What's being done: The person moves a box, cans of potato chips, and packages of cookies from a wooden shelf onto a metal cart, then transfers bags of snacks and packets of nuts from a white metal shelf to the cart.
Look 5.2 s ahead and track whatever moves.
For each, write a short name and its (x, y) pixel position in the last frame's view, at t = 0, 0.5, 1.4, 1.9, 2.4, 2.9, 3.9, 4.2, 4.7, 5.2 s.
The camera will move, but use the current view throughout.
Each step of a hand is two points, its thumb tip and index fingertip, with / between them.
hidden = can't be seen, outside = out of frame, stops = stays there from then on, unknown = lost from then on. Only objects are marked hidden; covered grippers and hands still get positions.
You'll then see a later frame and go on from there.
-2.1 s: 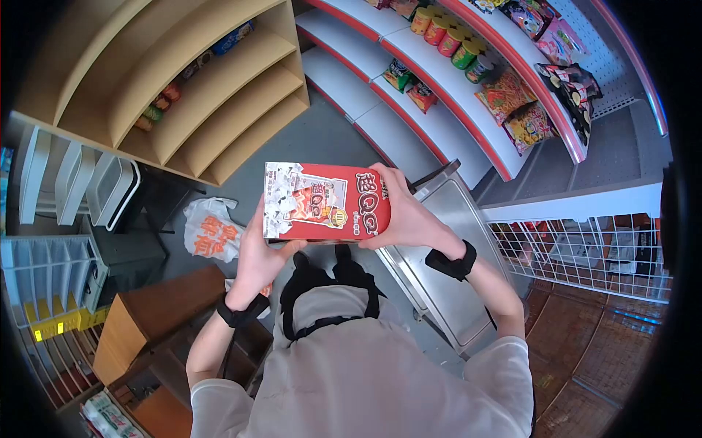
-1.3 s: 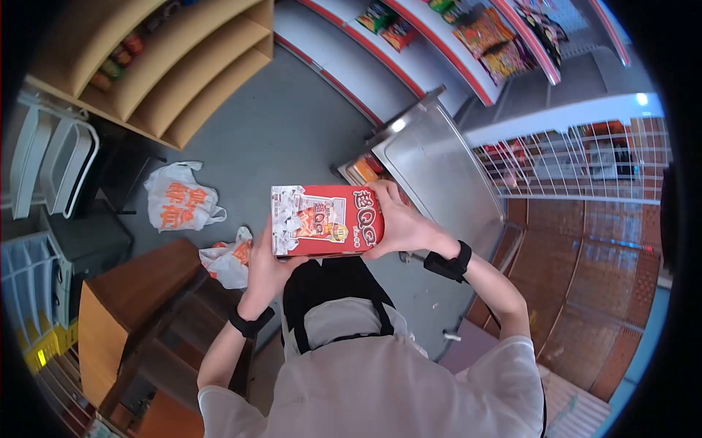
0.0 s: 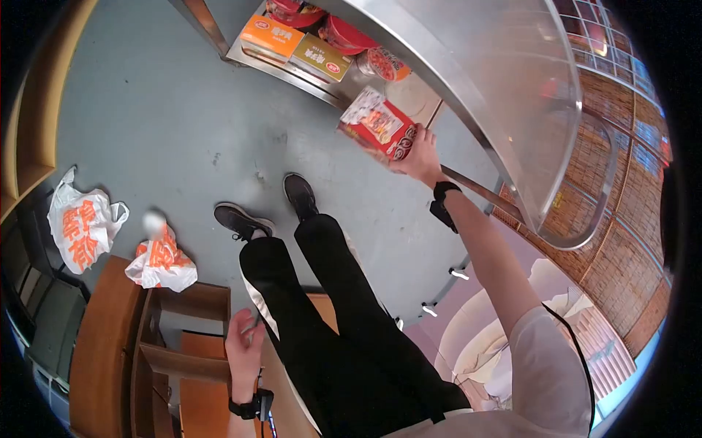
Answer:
red QQ snack box: (378, 126) (365, 98) (361, 94) (403, 112) stops
left hand: (260, 328)/(248, 313) (264, 326)/(255, 313) (258, 327)/(250, 316) outside outside unknown
right hand: (389, 161)/(420, 125) (379, 129)/(403, 91) (375, 132)/(403, 89) (265, 308)/(287, 274) unknown

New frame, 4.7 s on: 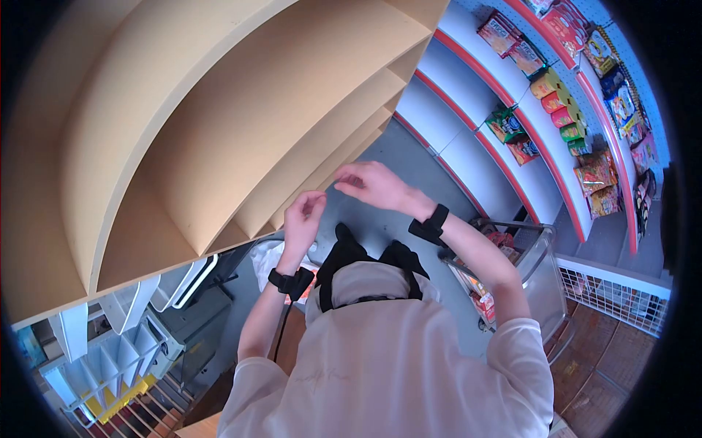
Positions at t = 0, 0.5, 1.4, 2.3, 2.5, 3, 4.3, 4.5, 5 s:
red potato chip can: hidden hidden hidden (241, 123) (241, 123) (241, 119) (263, 116) (293, 130) (315, 138)
left hand: (323, 197)/(324, 194) (347, 204)/(347, 200) (376, 229)/(374, 225) (283, 135)/(267, 129) (263, 126)/(245, 121) (238, 109)/(220, 111) (259, 105)/(239, 103) (279, 112)/(262, 109) (243, 104)/(221, 97)
right hand: (340, 186)/(339, 178) (376, 200)/(374, 190) (422, 197)/(418, 190) (343, 144)/(344, 145) (335, 141)/(335, 142) (328, 146)/(328, 146) (314, 133)/(320, 114) (303, 137)/(308, 110) (328, 145)/(332, 126)

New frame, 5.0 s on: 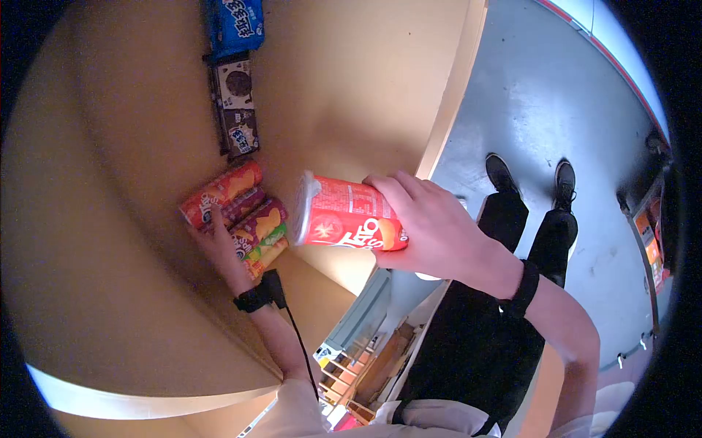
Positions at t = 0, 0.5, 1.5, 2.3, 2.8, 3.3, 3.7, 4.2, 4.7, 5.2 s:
red potato chip can: (356, 215) (377, 195) hidden (563, 429) (604, 378) (642, 331) hidden hidden hidden hidden
red potato chip can: (222, 193) (232, 189) outside outside (546, 426) (571, 390) (581, 371) (598, 362) stops
left hand: (215, 204)/(190, 212) (227, 197)/(197, 210) outside outside (546, 434)/(535, 433) (570, 400)/(561, 396) (579, 383)/(571, 379) (596, 374)/(587, 370) stops
right hand: (384, 249)/(375, 185) (396, 234)/(394, 169) unknown

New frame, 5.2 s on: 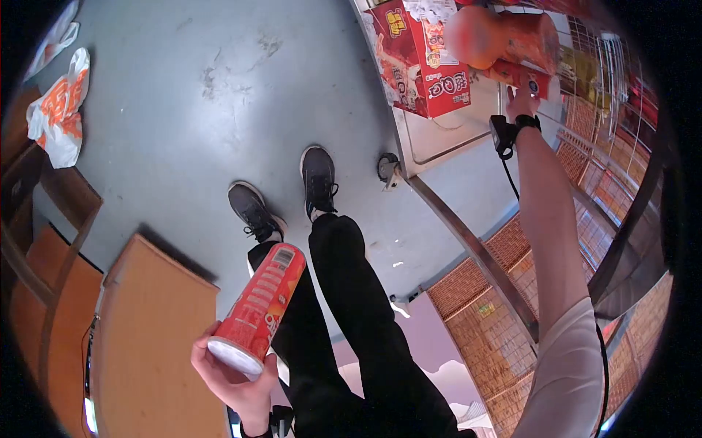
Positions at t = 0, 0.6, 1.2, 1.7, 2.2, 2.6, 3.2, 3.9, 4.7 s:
red potato chip can: (260, 308) (203, 389) (368, 225) (522, 140) (517, 112) (521, 106) (522, 104) hidden hidden
left hand: (272, 358)/(204, 330) (218, 418)/(141, 388) (225, 425)/(161, 388) (221, 370)/(190, 339) (264, 330)/(243, 301) (269, 323)/(245, 295) (273, 328)/(251, 303) unknown
right hand: (524, 72)/(531, 82) (316, 263)/(273, 217) (317, 266)/(352, 203) (518, 123)/(529, 131) (509, 105)/(523, 110) (514, 94)/(530, 104) (501, 96)/(509, 105) (381, 390)/(396, 349) unknown

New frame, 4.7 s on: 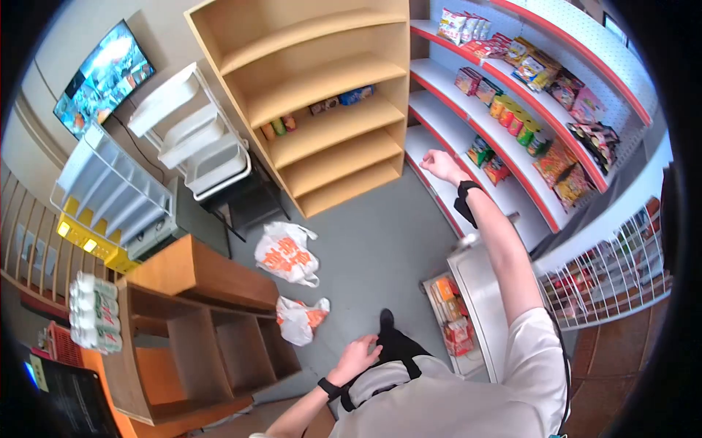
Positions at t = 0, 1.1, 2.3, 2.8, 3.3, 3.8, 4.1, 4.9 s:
magenta potato chip can: (290, 123) (290, 123) (289, 110) (299, 122) (305, 132) (308, 134) (325, 145) (393, 220)
magenta potato chip can: hidden hidden (301, 97) (301, 97) (287, 99) (293, 100) (307, 102) (341, 168)
left hand: (381, 345)/(378, 338) (297, 113)/(294, 109) (296, 94)/(289, 91) (294, 94)/(287, 92) (281, 94)/(274, 90) (289, 97)/(281, 89) (302, 101)/(293, 94) (336, 174)/(339, 160)
right hand: (420, 164)/(425, 161) (336, 132)/(338, 133) (316, 116)/(324, 107) (319, 115)/(324, 110) (324, 121)/(329, 115) (323, 120)/(330, 116) (334, 123)/(343, 119) (383, 191)/(397, 195)

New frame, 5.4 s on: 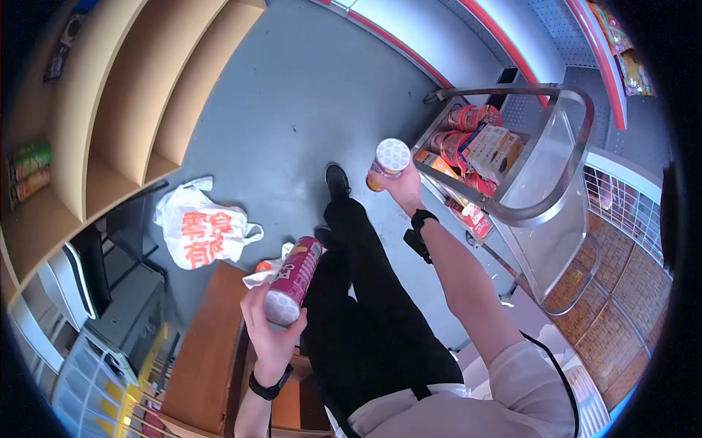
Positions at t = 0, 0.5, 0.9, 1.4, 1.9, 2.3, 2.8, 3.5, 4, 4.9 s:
magenta potato chip can: (387, 164) (405, 240) (440, 261) (492, 254) (497, 249) (502, 221) (508, 207) stops
magenta potato chip can: (294, 279) (329, 340) (367, 343) (425, 326) (422, 330) (425, 316) (442, 300) (437, 302) (434, 310) (448, 285)
left hand: (300, 312)/(267, 284) (336, 355)/(317, 348) (373, 354)/(360, 349) (429, 338)/(418, 334) (424, 341)/(417, 336) (429, 330)/(419, 324) (445, 315)/(435, 307) (440, 316)/(429, 310) (437, 322)/(425, 318) (429, 327)/(420, 321)
right hand: (372, 173)/(395, 152) (397, 242)/(418, 227) (443, 258)/(455, 250) (493, 252)/(505, 250) (504, 247)/(512, 247) (505, 220)/(516, 222) (513, 206)/(521, 208) (511, 208)/(516, 206) (507, 217)/(507, 217) (443, 299)/(450, 282)

